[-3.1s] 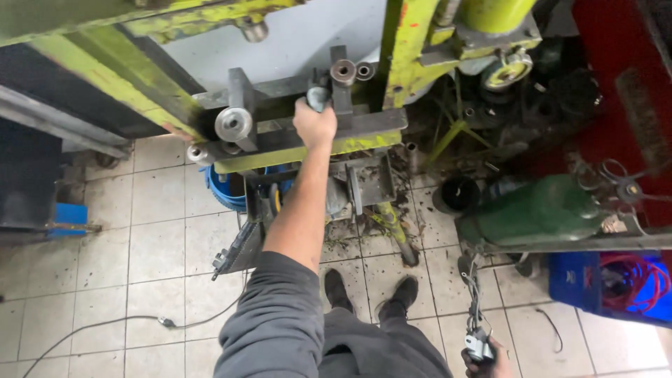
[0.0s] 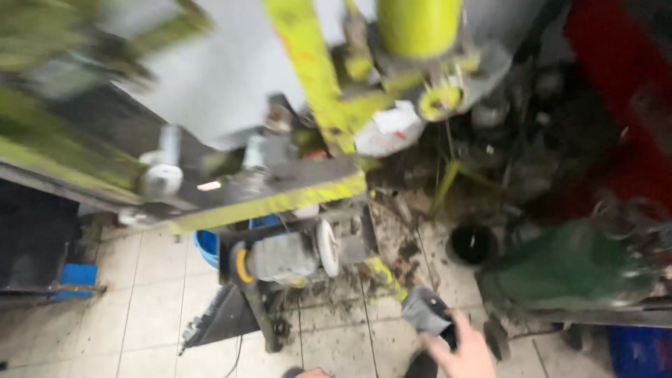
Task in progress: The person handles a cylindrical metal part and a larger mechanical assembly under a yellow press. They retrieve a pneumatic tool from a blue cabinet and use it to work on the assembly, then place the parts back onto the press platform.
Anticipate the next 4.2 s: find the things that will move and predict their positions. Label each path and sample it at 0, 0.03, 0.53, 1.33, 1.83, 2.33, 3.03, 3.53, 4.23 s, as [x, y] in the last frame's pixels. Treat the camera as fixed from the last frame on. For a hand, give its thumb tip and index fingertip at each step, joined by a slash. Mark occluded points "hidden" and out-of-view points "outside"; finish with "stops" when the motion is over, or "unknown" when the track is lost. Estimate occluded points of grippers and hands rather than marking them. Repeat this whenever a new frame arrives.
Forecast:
small metal relay with wires: hidden hidden hidden outside outside [276, 374] outside outside outside
gray cast metal end cap: [427, 313] [417, 315] [301, 232] [271, 225] stops
right hand: [427, 327]/[441, 310] [414, 330]/[434, 311] [325, 222]/[316, 248] [294, 285]/[293, 302] outside [279, 377]/[283, 366] outside/[283, 370] outside outside

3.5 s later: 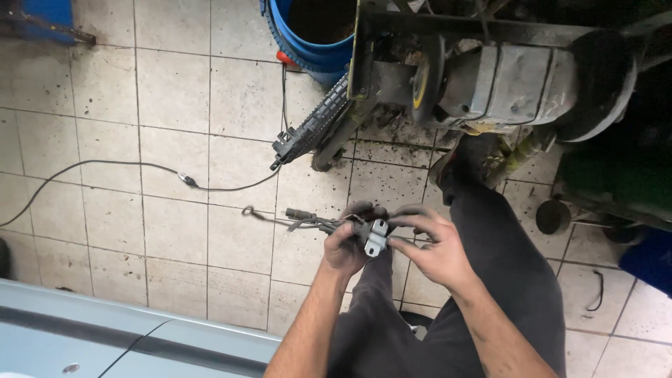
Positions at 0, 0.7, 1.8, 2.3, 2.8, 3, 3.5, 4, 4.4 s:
small metal relay with wires: [373, 237] [374, 244] [365, 244] [373, 244] [382, 245] [420, 191] outside outside outside
left hand: [348, 227]/[369, 204] [306, 222]/[367, 202] [343, 236]/[350, 227] unknown
right hand: [393, 242]/[394, 221] [390, 252]/[390, 223] [413, 212]/[423, 205] outside outside outside outside outside outside

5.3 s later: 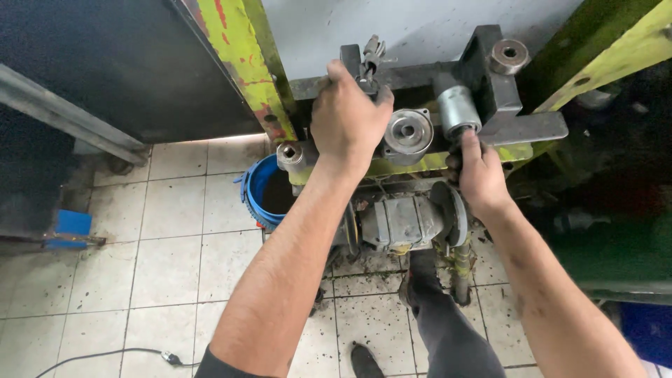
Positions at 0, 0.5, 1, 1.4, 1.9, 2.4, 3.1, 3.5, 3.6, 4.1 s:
small metal relay with wires: [371, 69] [399, 118] [399, 118] [399, 118] hidden hidden hidden hidden hidden hidden
silver cylindrical starter solenoid: [458, 110] [498, 197] [424, 304] [390, 292] [361, 280] [353, 269] [364, 270] [366, 274] [366, 274] [361, 269]
left hand: [387, 90]/[343, 78] [395, 139]/[346, 116] [361, 243]/[360, 240] [348, 250]/[373, 250] [326, 257]/[343, 257] [319, 248]/[336, 244] [336, 242]/[350, 246] [339, 243]/[354, 249] [338, 241]/[353, 248] [330, 248]/[340, 247]
right hand: [469, 133]/[455, 147] [504, 245]/[480, 241] [445, 344]/[434, 331] [407, 332]/[413, 320] [383, 309]/[389, 284] [361, 295]/[371, 286] [360, 294]/[375, 293] [361, 300]/[374, 298] [360, 299]/[374, 298] [362, 300]/[363, 299]

